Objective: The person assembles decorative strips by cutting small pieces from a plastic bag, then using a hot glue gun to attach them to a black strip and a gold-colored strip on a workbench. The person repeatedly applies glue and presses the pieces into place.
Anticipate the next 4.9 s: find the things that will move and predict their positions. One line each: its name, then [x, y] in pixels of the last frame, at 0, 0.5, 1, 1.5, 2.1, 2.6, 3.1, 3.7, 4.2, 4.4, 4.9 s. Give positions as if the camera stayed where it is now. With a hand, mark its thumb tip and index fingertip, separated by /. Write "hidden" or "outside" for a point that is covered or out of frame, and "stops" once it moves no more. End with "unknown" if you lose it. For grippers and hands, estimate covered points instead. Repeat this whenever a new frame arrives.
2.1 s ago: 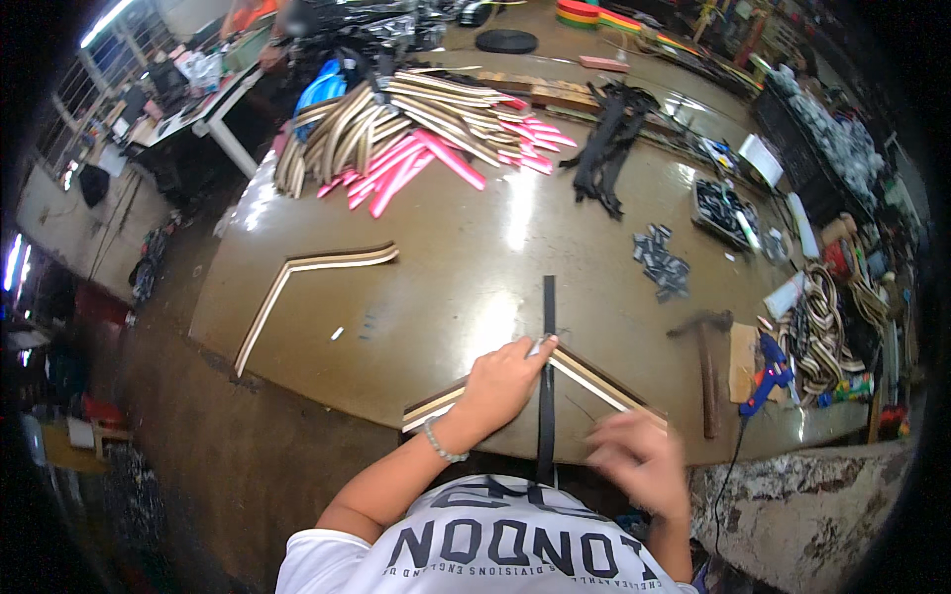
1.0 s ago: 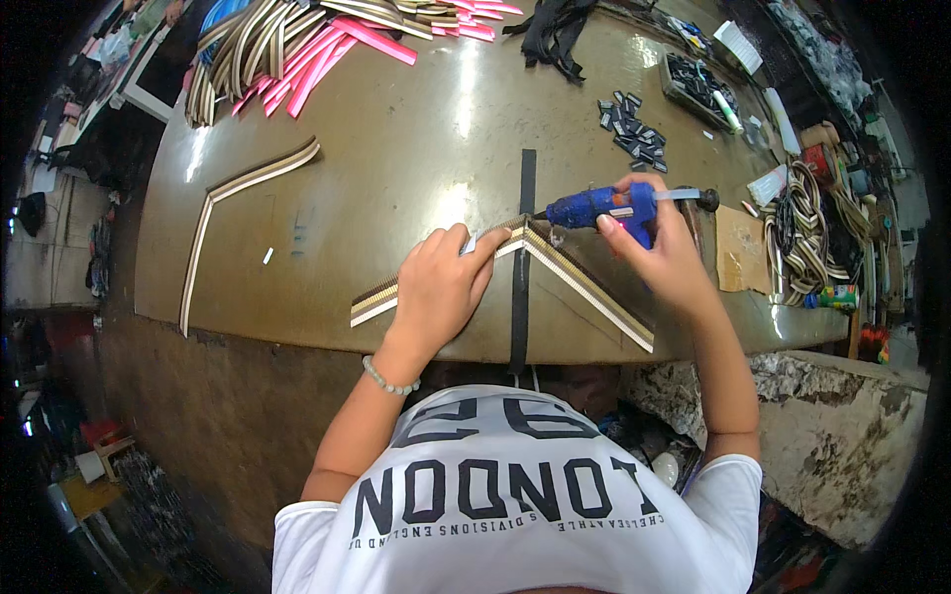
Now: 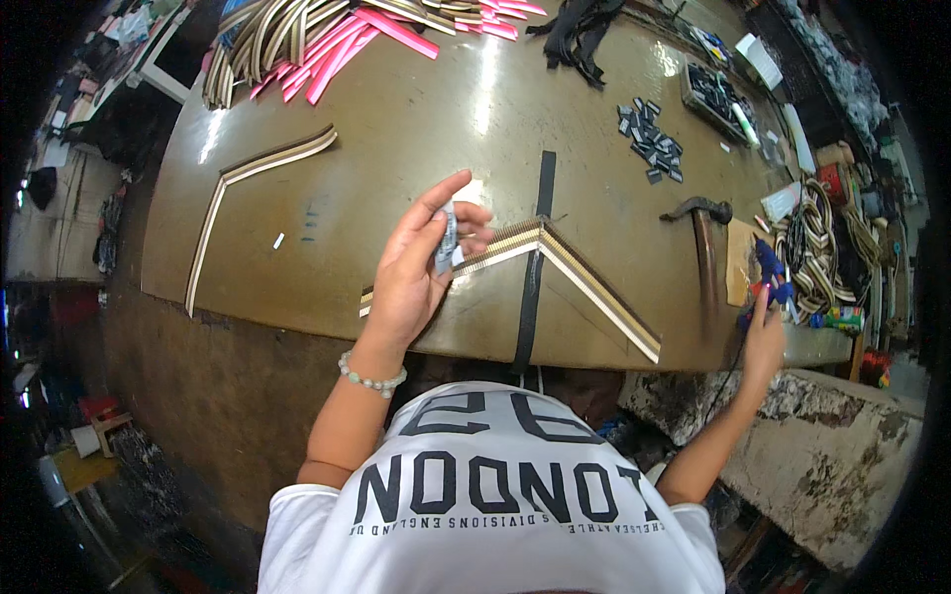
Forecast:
claw hammer: [704, 252] [704, 252] [704, 252] [704, 252] [704, 252] [704, 252] [704, 252] [704, 252] [704, 252] [704, 252] [649, 246]
black fabric strip: [533, 276] [533, 276] [533, 276] [533, 276] [533, 276] [533, 276] [533, 276] [533, 276] [569, 240] [560, 233] [541, 171]
small printed label: [449, 238] [527, 246] [542, 251] [555, 265] [558, 272] [546, 274] [529, 239] stops
bundle of printed labels: [444, 242] [499, 243] [501, 241] [511, 270] [498, 281] [484, 281] hidden hidden hidden hidden hidden
left hand: [444, 217]/[462, 177] [524, 238]/[469, 160] [523, 233]/[454, 158] [537, 271]/[544, 247] [546, 279]/[542, 265] [533, 275]/[529, 264] [517, 241]/[504, 236] [521, 239]/[512, 233] [522, 240]/[520, 232] [536, 246]/[522, 230] [544, 250]/[553, 210]
right hand: [765, 283]/[772, 298] [541, 270]/[533, 255] [554, 271]/[550, 247] [571, 275]/[566, 258] [567, 280]/[555, 256] [558, 277]/[547, 264] [539, 235]/[549, 242] [545, 305]/[564, 287] [554, 216]/[549, 209] [571, 218]/[552, 208] [668, 183]/[692, 154]

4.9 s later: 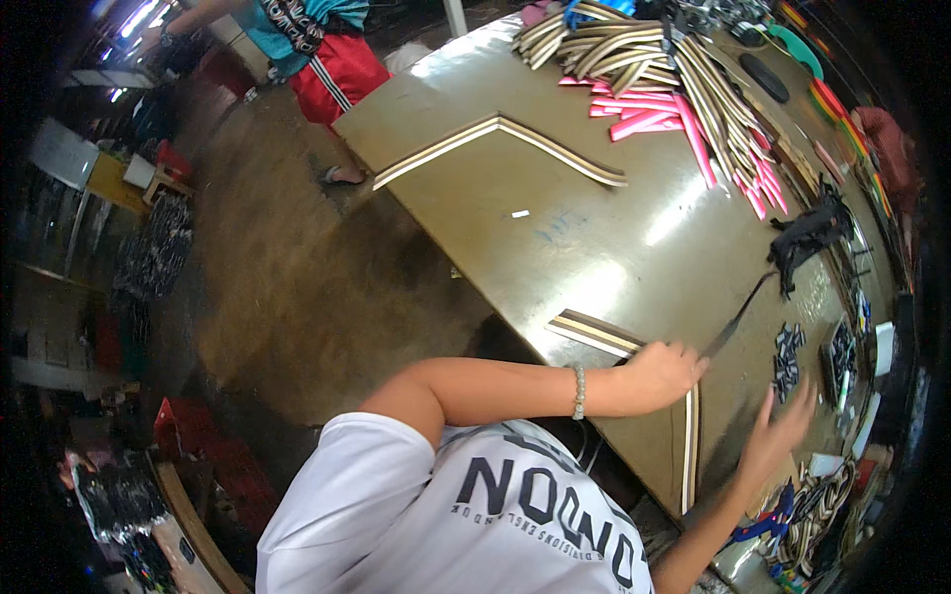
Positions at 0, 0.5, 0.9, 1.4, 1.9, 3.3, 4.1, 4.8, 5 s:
blue hot glue gun: [773, 518] [773, 518] [773, 518] [773, 518] [773, 518] [773, 518] [773, 518] [796, 510] [758, 423]
claw hammer: [738, 431] [709, 399] [706, 424] [736, 475] [741, 463] [748, 459] stops
gold striped V-shaped strap: [689, 371] [689, 371] [689, 371] [778, 129] hidden hidden hidden hidden hidden
black fabric strip: [730, 328] [730, 328] [730, 328] [789, 132] hidden hidden hidden hidden hidden
black fabric strip: hidden hidden hidden hidden [795, 247] [723, 355] [706, 342] [697, 343] [697, 343]
small printed label: [685, 366] [685, 365] [685, 365] [766, 116] hidden hidden hidden hidden hidden
bundle of printed labels: hidden hidden hidden hidden hidden [611, 376] [598, 380] [619, 352] [619, 352]
left hand: [675, 381]/[701, 359] [661, 361]/[669, 345] [665, 360]/[669, 347] [735, 99]/[734, 86] [786, 292]/[785, 271] [638, 389]/[629, 382] [614, 408]/[639, 380] [615, 407]/[648, 374] [614, 408]/[649, 376]
right hand: [774, 396]/[802, 388] [719, 419]/[715, 422] [702, 437]/[695, 444] [739, 474]/[740, 484] [734, 466]/[738, 478] [750, 322]/[738, 314] [751, 282]/[766, 275] [788, 498]/[794, 507] [748, 435]/[780, 424]

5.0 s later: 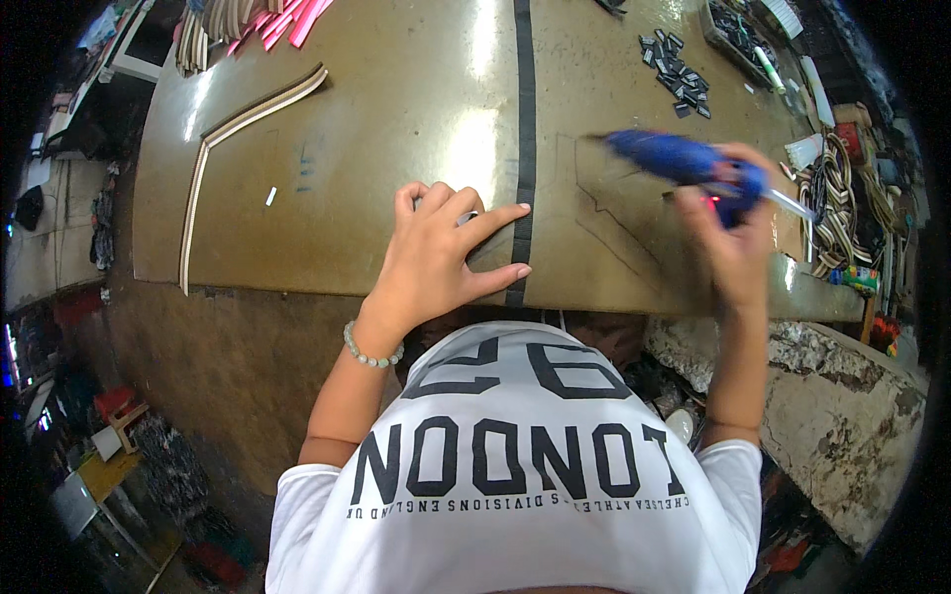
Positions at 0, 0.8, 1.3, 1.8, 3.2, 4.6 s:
blue hot glue gun: [695, 166] [600, 137] [794, 238] stops
gold striped V-shaped strap: [207, 141] [207, 141] [204, 144] [220, 134] [527, 154] [522, 151]
bundle of printed labels: [468, 217] [467, 216] [287, 177] [191, 166] hidden hidden
left hand: [517, 270]/[521, 212] [517, 265]/[520, 207] [211, 148]/[194, 153] [215, 144]/[199, 152] [508, 313]/[516, 282] [494, 191]/[500, 164]
right hand: [695, 188]/[724, 149] [625, 165]/[628, 123] [788, 262]/[788, 282] [702, 145]/[711, 116] [537, 160]/[543, 143] [544, 172]/[539, 145]

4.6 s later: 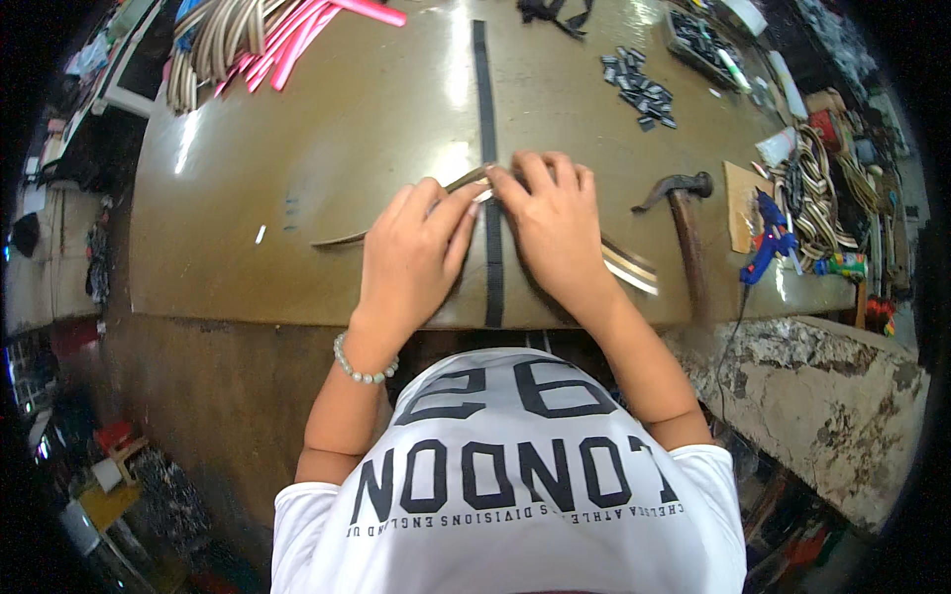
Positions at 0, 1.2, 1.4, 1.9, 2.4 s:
blue hot glue gun: [771, 236] [569, 148] [567, 161] [757, 172] [785, 243]
right hand: [513, 199]/[506, 173] [562, 172]/[597, 121] [560, 187]/[594, 133] [751, 200]/[755, 195] [678, 145]/[676, 131]

